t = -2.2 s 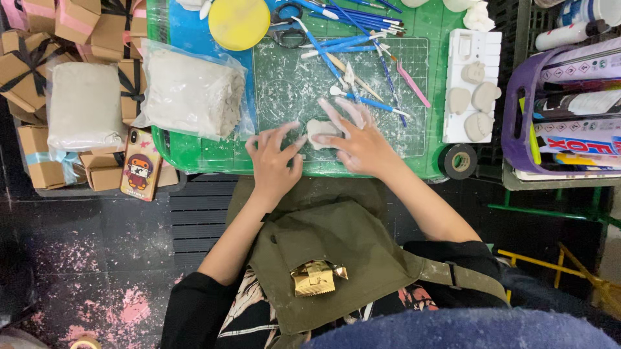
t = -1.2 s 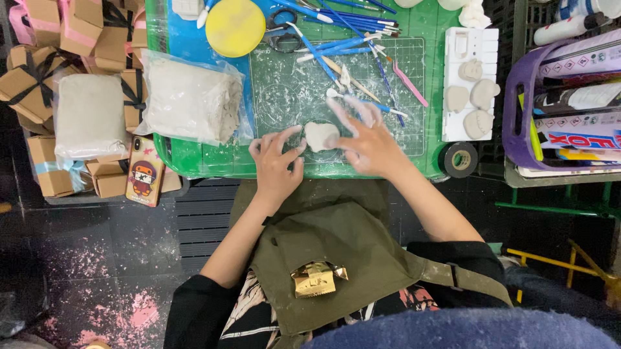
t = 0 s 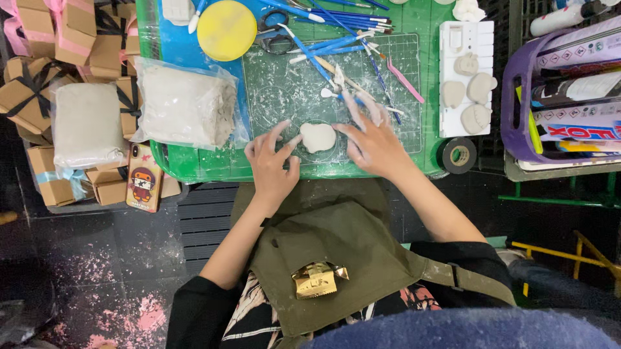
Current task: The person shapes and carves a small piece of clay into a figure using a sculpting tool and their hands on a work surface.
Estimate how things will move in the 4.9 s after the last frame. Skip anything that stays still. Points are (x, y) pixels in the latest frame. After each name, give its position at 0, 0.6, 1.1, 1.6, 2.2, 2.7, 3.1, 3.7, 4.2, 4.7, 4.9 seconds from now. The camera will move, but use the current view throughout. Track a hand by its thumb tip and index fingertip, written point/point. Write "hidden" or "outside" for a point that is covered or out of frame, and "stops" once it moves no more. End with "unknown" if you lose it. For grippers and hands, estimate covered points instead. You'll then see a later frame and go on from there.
blue sculpting tool with white shell tip and curved blade: (359, 101) (359, 101) (359, 101) (359, 101) (359, 101) (368, 107) (335, 104) (309, 113) (313, 117) (337, 134) (340, 140)
clay-smeared blue tool with white triangular blade: (343, 83) (349, 100) (378, 85) (361, 72) stops
left hand: (291, 158)/(301, 140) (293, 157)/(301, 142) (280, 144)/(288, 130) (276, 134)/(281, 114) (276, 131)/(282, 111) (276, 132)/(280, 111) stops
right hand: (351, 144)/(334, 126) (358, 119)/(362, 95) (385, 107)/(393, 84) (333, 82)/(336, 65) (393, 90)/(401, 72) (383, 123)/(383, 105) (323, 129)/(322, 115) (307, 135)/(305, 123) (313, 136)/(309, 126) (325, 142)/(329, 136) (328, 146)/(332, 140)

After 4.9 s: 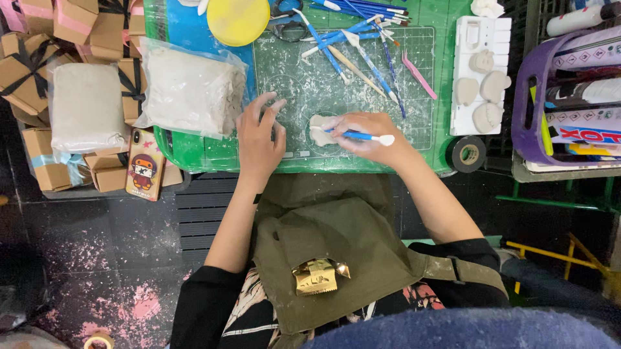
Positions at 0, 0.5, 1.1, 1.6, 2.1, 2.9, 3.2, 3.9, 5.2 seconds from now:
blue sculpting tool with white shell tip and curved blade: (356, 135) (352, 136) (349, 142) (348, 139) (370, 143) (381, 101) (362, 107) (410, 100) (406, 99)
left hand: (278, 126)/(282, 103) (279, 127)/(283, 103) (278, 126)/(282, 103) (278, 126)/(283, 104) (319, 154)/(308, 106) (320, 146)/(306, 105) (320, 157)/(306, 106) (313, 152)/(301, 133) (311, 155)/(302, 134)
right hand: (335, 141)/(339, 134) (333, 142)/(336, 134) (334, 152)/(338, 146) (335, 152)/(334, 143) (351, 156)/(353, 150) (377, 123)/(372, 102) (359, 127)/(359, 107) (397, 110)/(400, 93) (392, 110)/(395, 95)

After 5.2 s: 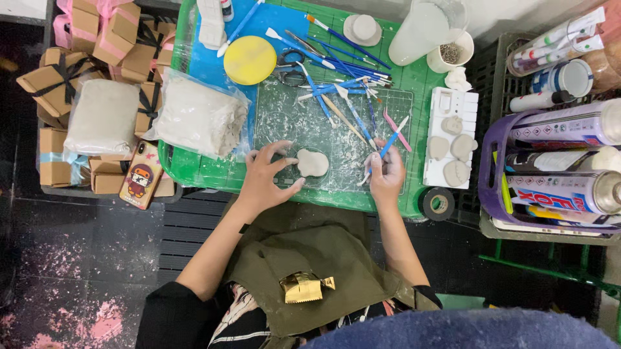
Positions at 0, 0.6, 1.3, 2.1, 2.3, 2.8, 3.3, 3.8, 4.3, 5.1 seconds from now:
blue sculpting tool with white shell tip and curved blade: (387, 147) (388, 148) (387, 147) (387, 147) (388, 149) (389, 149) (387, 150) (387, 151) (386, 150) (336, 180)
left hand: (300, 184)/(294, 164) (291, 179)/(295, 161) (288, 178)/(295, 161) (288, 180)/(297, 158) (294, 193)/(303, 179) (274, 171)/(279, 156) (286, 178)/(292, 166) stops
right hand: (375, 155)/(378, 142) (377, 154)/(379, 142) (375, 153)/(378, 141) (375, 154)/(377, 143) (377, 155)/(379, 143) (378, 154)/(380, 143) (376, 155)/(377, 144) (376, 156)/(378, 144) (376, 156)/(377, 144) (328, 177)/(332, 175)

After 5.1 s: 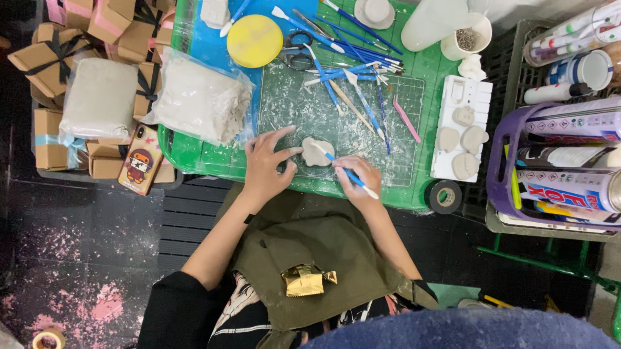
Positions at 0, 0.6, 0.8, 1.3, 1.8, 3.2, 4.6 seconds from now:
blue sculpting tool with white shell tip and curved blade: (344, 170) (337, 176) (342, 175) (346, 172) (382, 159) (369, 140) (369, 140)
left hand: (290, 164)/(300, 152) (290, 164)/(300, 153) (290, 164)/(300, 152) (289, 165)/(299, 153) (302, 174)/(302, 152) (300, 157)/(292, 144) (302, 167)/(299, 154)
right hand: (337, 166)/(341, 164) (333, 176)/(331, 170) (337, 174)/(334, 168) (340, 170)/(337, 164) (374, 151)/(374, 143) (368, 150)/(365, 135) (378, 153)/(379, 139)

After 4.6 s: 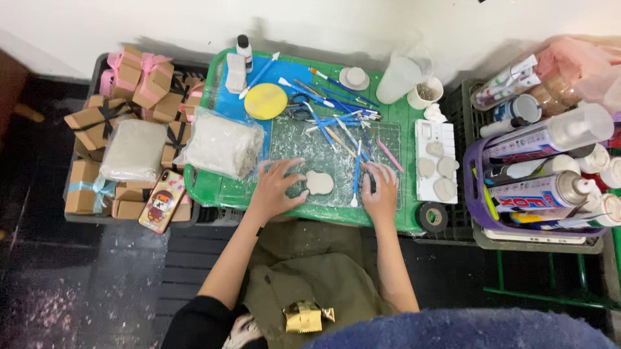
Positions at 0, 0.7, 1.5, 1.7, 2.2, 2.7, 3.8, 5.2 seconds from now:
blue sculpting tool with white shell tip and curved blade: (357, 174) (357, 174) (357, 174) (357, 174) (357, 174) (357, 174) (357, 170) (394, 174)
clay-smeared blue tool with white triangular blade: (352, 139) (352, 139) (352, 139) (352, 139) (352, 139) (352, 139) (343, 152) (331, 133)
left hand: (304, 193)/(301, 181) (298, 190)/(304, 181) (307, 189)/(306, 182) (300, 187)/(299, 179) (309, 188)/(307, 182) (311, 190)/(308, 181) (295, 188)/(303, 179) (292, 177)/(295, 160)
right hand: (366, 177)/(365, 166) (374, 177)/(374, 168) (375, 177)/(374, 168) (375, 177)/(374, 168) (373, 177)/(372, 169) (373, 177)/(372, 169) (363, 180)/(369, 163) (401, 179)/(395, 173)

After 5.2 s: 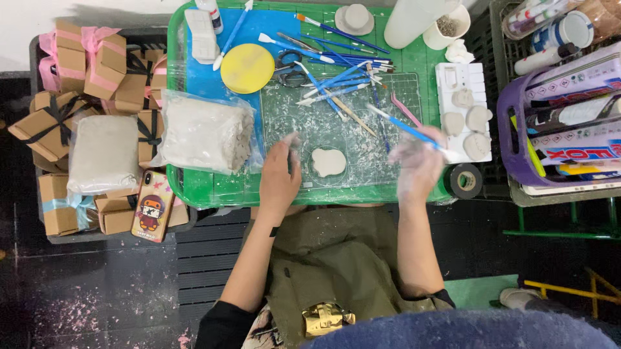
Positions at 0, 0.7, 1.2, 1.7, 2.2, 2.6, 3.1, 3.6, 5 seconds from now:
blue sculpting tool with white shell tip and curved blade: (414, 133) (349, 153) (350, 160) (348, 156) (353, 156) (348, 157) (351, 159) (343, 176) (339, 181)
left hand: (294, 156)/(294, 135) (282, 158)/(286, 134) (286, 159)/(290, 135) (288, 157)/(292, 138) (289, 159)/(292, 137) (289, 159)/(294, 138) (290, 160)/(293, 138) (300, 166)/(302, 142) (299, 171)/(301, 143)
right hand: (426, 143)/(417, 135) (337, 155)/(336, 149) (341, 157)/(338, 158) (337, 154)/(336, 156) (343, 155)/(340, 156) (337, 154)/(337, 157) (340, 156)/(338, 158) (338, 176)/(333, 169) (334, 181)/(328, 172)

